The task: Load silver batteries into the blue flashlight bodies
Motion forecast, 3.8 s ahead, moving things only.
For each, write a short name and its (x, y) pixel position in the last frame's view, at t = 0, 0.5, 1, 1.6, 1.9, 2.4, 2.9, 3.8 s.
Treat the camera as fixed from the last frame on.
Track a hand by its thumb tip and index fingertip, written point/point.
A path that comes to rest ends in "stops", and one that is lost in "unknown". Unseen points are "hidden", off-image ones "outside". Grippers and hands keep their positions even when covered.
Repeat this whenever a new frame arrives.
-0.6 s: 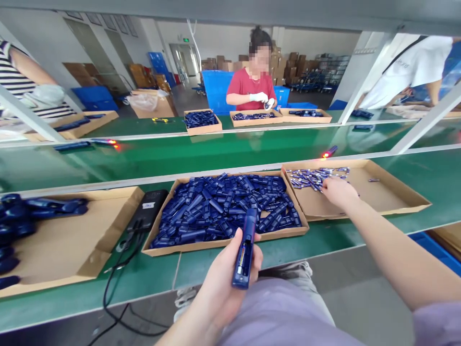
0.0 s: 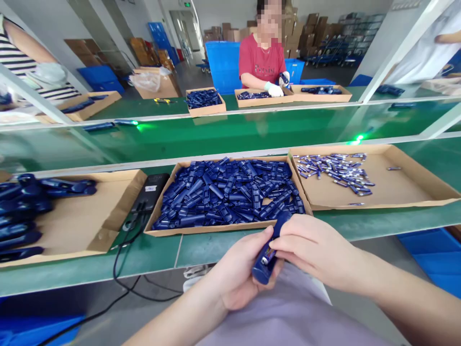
blue flashlight body: (270, 250) (270, 248) (264, 239) (258, 234) (262, 233) (256, 231) (228, 225) (234, 226)
silver and blue battery: hidden hidden (322, 170) (283, 223) (266, 245) hidden hidden hidden
left hand: (273, 227)/(277, 247) (268, 229)/(286, 238) (269, 240)/(272, 242) (260, 251)/(268, 234) (265, 229)/(271, 232) (262, 228)/(260, 232) (236, 227)/(236, 224) (233, 225)/(241, 215)
right hand: (282, 256)/(274, 252) (318, 174)/(311, 177) (313, 172)/(310, 168) (282, 224)/(284, 219) (271, 241)/(267, 240) (292, 209)/(284, 193) (260, 210)/(258, 202) (243, 242)/(245, 234)

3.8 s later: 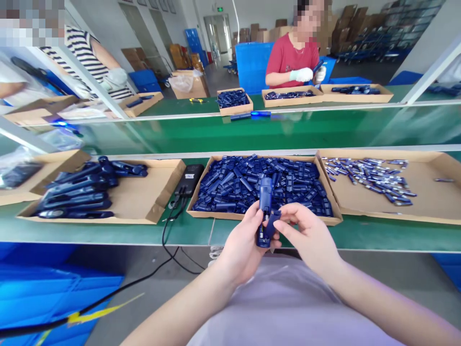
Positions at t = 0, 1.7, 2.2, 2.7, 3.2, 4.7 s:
blue flashlight body: (264, 211) hidden (426, 126) stops
blue flashlight body: hidden hidden hidden (173, 162) (282, 213) (291, 207)
left hand: (264, 210)/(270, 203) (153, 195)/(159, 189) (77, 191)/(81, 185) (165, 161)/(169, 156) (285, 225)/(289, 213) (289, 204)/(294, 203)

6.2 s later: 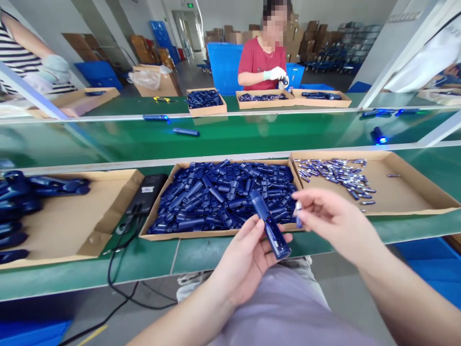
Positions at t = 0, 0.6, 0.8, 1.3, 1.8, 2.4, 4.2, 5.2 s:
blue flashlight body: (269, 225) (264, 230) (252, 223) (244, 231) (258, 226) (257, 231) hidden hidden
pile of blue flashlight bodies: (25, 207) (25, 207) (25, 207) (25, 207) (25, 207) (25, 207) outside (43, 234)
silver and blue battery: (298, 214) (269, 246) (259, 236) hidden hidden hidden hidden hidden
blue battery cover: hidden hidden hidden hidden (265, 239) (256, 251) hidden hidden
left hand: (265, 222)/(271, 220) (262, 228)/(268, 221) (250, 223)/(256, 218) (249, 231)/(252, 229) (256, 228)/(260, 210) (253, 226)/(268, 222) outside (3, 231)/outside
right hand: (300, 207)/(295, 195) (281, 266)/(266, 240) (287, 215)/(276, 198) (284, 193)/(281, 193) (273, 231)/(265, 234) (259, 238)/(264, 244) unknown

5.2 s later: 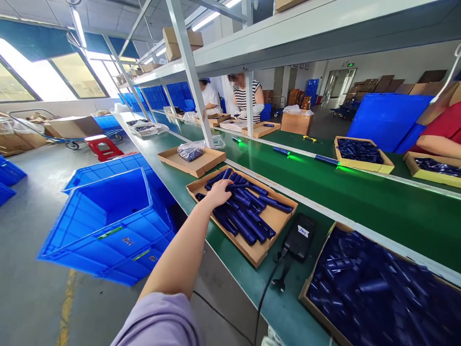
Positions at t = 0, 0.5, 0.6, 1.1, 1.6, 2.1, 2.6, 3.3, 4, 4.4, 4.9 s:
pile of blue flashlight bodies: (241, 205) (241, 202) (250, 199) stops
left hand: (232, 191)/(231, 183) (248, 200)/(255, 200) (255, 201)/(258, 201) outside unknown

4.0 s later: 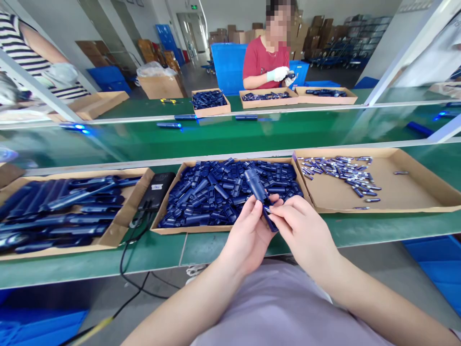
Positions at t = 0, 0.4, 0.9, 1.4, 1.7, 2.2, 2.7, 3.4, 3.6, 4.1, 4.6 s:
blue flashlight body: (261, 200) (257, 198) (266, 205) (273, 206) (269, 207) (268, 213) (268, 211) (273, 217) (276, 217) (271, 217) (256, 205)
silver and blue battery: hidden hidden hidden (291, 214) (282, 211) (276, 214) hidden hidden hidden hidden hidden
silver and blue battery: hidden hidden hidden hidden hidden hidden hidden (306, 169) (273, 213) (267, 226) (256, 214)
left hand: (262, 201)/(266, 195) (256, 201)/(259, 197) (260, 201)/(270, 201) (272, 203)/(273, 202) (276, 204)/(275, 203) (271, 205)/(275, 206) (257, 202)/(268, 203) (260, 207)/(268, 208) (265, 208)/(273, 209) (263, 208)/(270, 208) (248, 202)/(255, 204)
right hand: (274, 215)/(269, 215) (266, 227)/(258, 215) (310, 176)/(308, 176) (305, 216)/(299, 218) (295, 220)/(288, 225) (291, 234)/(278, 228) (304, 164)/(304, 168) (301, 165)/(302, 165) (277, 208)/(278, 207) (273, 239)/(267, 218) (282, 211)/(283, 213)

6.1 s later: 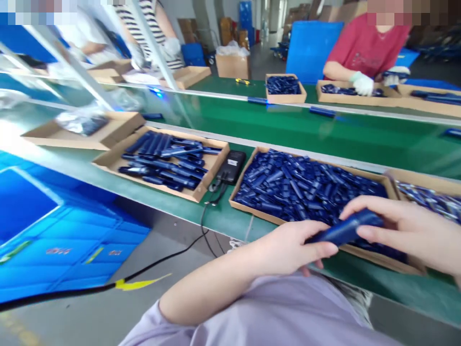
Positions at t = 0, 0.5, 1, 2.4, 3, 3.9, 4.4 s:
blue flashlight body: (344, 231) (347, 152) stops
blue flashlight body: hidden hidden (243, 140) (356, 239) (381, 198) (339, 201) (358, 217)
silver and blue battery: hidden hidden hidden (364, 257) (361, 242) (356, 222) (352, 230)
left hand: (335, 245)/(341, 242) (175, 151)/(180, 152) (243, 146)/(237, 135) (355, 213)/(369, 220) (393, 199)/(384, 177) (333, 183)/(344, 182) (362, 203)/(374, 216)

